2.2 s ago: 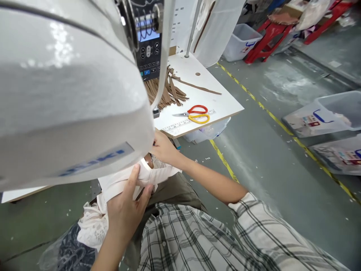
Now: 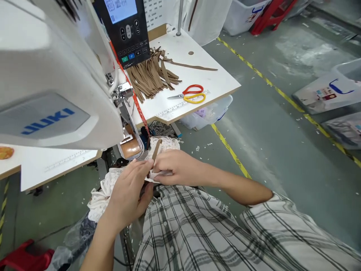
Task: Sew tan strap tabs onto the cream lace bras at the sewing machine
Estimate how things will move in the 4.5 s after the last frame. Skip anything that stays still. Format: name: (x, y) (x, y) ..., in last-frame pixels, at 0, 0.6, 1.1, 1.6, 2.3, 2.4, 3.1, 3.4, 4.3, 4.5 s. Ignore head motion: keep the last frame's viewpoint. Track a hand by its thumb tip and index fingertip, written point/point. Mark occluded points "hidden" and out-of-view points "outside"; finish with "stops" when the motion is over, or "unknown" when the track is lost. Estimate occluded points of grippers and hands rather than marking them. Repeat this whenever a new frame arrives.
cream lace bra with tan straps: (158, 160) (152, 166) (162, 162) (183, 139) (159, 147) (160, 149) stops
cream lace bra with tan straps: hidden hidden (118, 185) (118, 185) (118, 185) (118, 185) (83, 243) (148, 270) (162, 173) (163, 167)
left hand: (149, 182)/(153, 167) (146, 188)/(150, 196) (165, 185)/(147, 169) (146, 157)/(144, 148) (160, 161)/(158, 156) (153, 168)/(151, 163) (111, 240)/(113, 255) (153, 230)/(161, 228) (129, 180)/(130, 179) (127, 170)/(126, 170)
right hand: (154, 177)/(158, 180) (155, 183)/(155, 185) (157, 163)/(155, 165) unknown

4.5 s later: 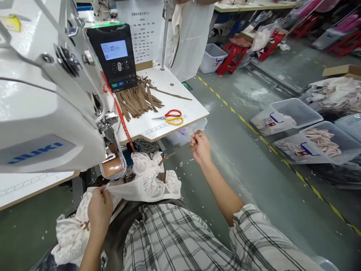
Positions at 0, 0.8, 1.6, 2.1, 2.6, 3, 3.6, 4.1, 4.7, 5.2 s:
cream lace bra with tan straps: (144, 187) (134, 199) (129, 197) (127, 210) (123, 209) (123, 206) (125, 205) (119, 201) (113, 189) (110, 183)
left hand: (107, 190)/(106, 190) (134, 192)/(135, 195) (123, 204)/(127, 201) (124, 195)/(125, 198) (120, 196)/(123, 199) (120, 200)/(124, 196) (123, 194)/(126, 189) (114, 187)/(117, 188) (101, 185)/(109, 174) (98, 180)/(108, 173)
right hand: (195, 131)/(193, 134) (138, 193)/(139, 193) (132, 211)/(132, 214) (127, 206)/(126, 209) (125, 206)/(122, 206) (128, 186)/(128, 190) (132, 193)/(130, 197) (121, 183)/(122, 185) (112, 170)/(115, 171) (120, 175)/(119, 157)

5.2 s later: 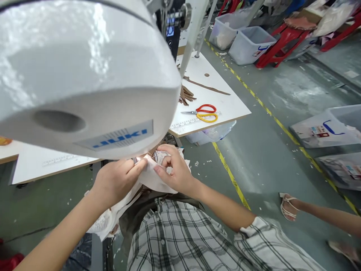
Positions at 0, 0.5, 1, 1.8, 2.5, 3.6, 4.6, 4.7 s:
cream lace bra with tan straps: (152, 175) (161, 166) (163, 165) (159, 163) (150, 210) (154, 198) (159, 193) (160, 192)
red and yellow scissors: (202, 113) (202, 113) (202, 113) (202, 113) (202, 113) (202, 113) (207, 130) (201, 158)
left hand: (131, 167)/(141, 162) (141, 168)/(144, 158) (141, 167)/(144, 159) (140, 169)/(139, 157) (130, 188)/(137, 194) (135, 186)/(141, 187) (135, 184)/(138, 188) (134, 183)/(137, 186)
right hand: (156, 166)/(155, 147) (154, 149)/(145, 147) (154, 148)/(144, 144) (157, 148)/(146, 138) (149, 217)/(147, 211) (141, 184)/(137, 180) (206, 136)/(207, 128) (200, 159)/(198, 150)

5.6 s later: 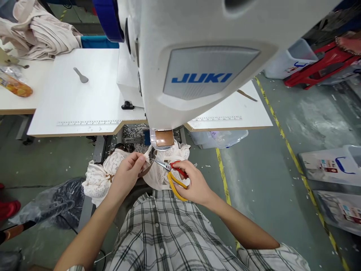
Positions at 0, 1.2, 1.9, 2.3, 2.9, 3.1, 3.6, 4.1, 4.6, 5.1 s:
cream lace bra with tan straps: (159, 173) (169, 172) (185, 182) (185, 154) (183, 146) (182, 146) (181, 146) (182, 148) (176, 148) (172, 148)
red and yellow scissors: (174, 175) (209, 127) (222, 103) stops
left hand: (146, 155)/(145, 165) (138, 155)/(141, 152) (179, 162)/(176, 174) (165, 149)/(166, 141) (161, 140)/(160, 133) (161, 140)/(160, 133) (160, 140)/(160, 134) (159, 140)/(158, 135) (154, 139)/(154, 136) (150, 138)/(152, 136)
right hand: (174, 182)/(171, 167) (207, 130)/(208, 124) (194, 156)/(175, 162) (177, 126)/(178, 127) (172, 116)/(171, 116) (172, 115)/(171, 116) (173, 114)/(172, 116) (173, 114)/(170, 116) (169, 117)/(165, 118) (169, 118)/(165, 118)

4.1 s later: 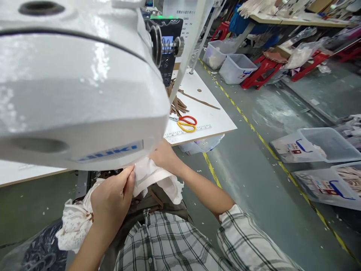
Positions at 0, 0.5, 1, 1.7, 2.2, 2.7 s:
cream lace bra with tan straps: (155, 177) (149, 178) (145, 179) (154, 210) (147, 215) (155, 208)
left hand: (131, 173)/(131, 166) (125, 175)/(127, 168) (120, 175)/(124, 170) (149, 206)/(143, 190) (140, 207)/(141, 208) (141, 209)/(145, 215)
right hand: (140, 146)/(138, 147) (138, 147)/(136, 148) (138, 149)/(136, 148) (153, 206)/(154, 203) (151, 233)/(153, 242) (169, 186)/(172, 175)

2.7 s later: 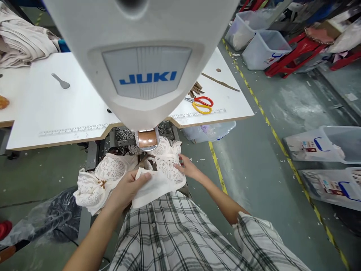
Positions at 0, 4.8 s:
cream lace bra with tan straps: (161, 179) (172, 158)
left hand: (151, 174)/(152, 181) (177, 169)/(170, 166)
right hand: (174, 163)/(177, 155) (172, 174)/(174, 169)

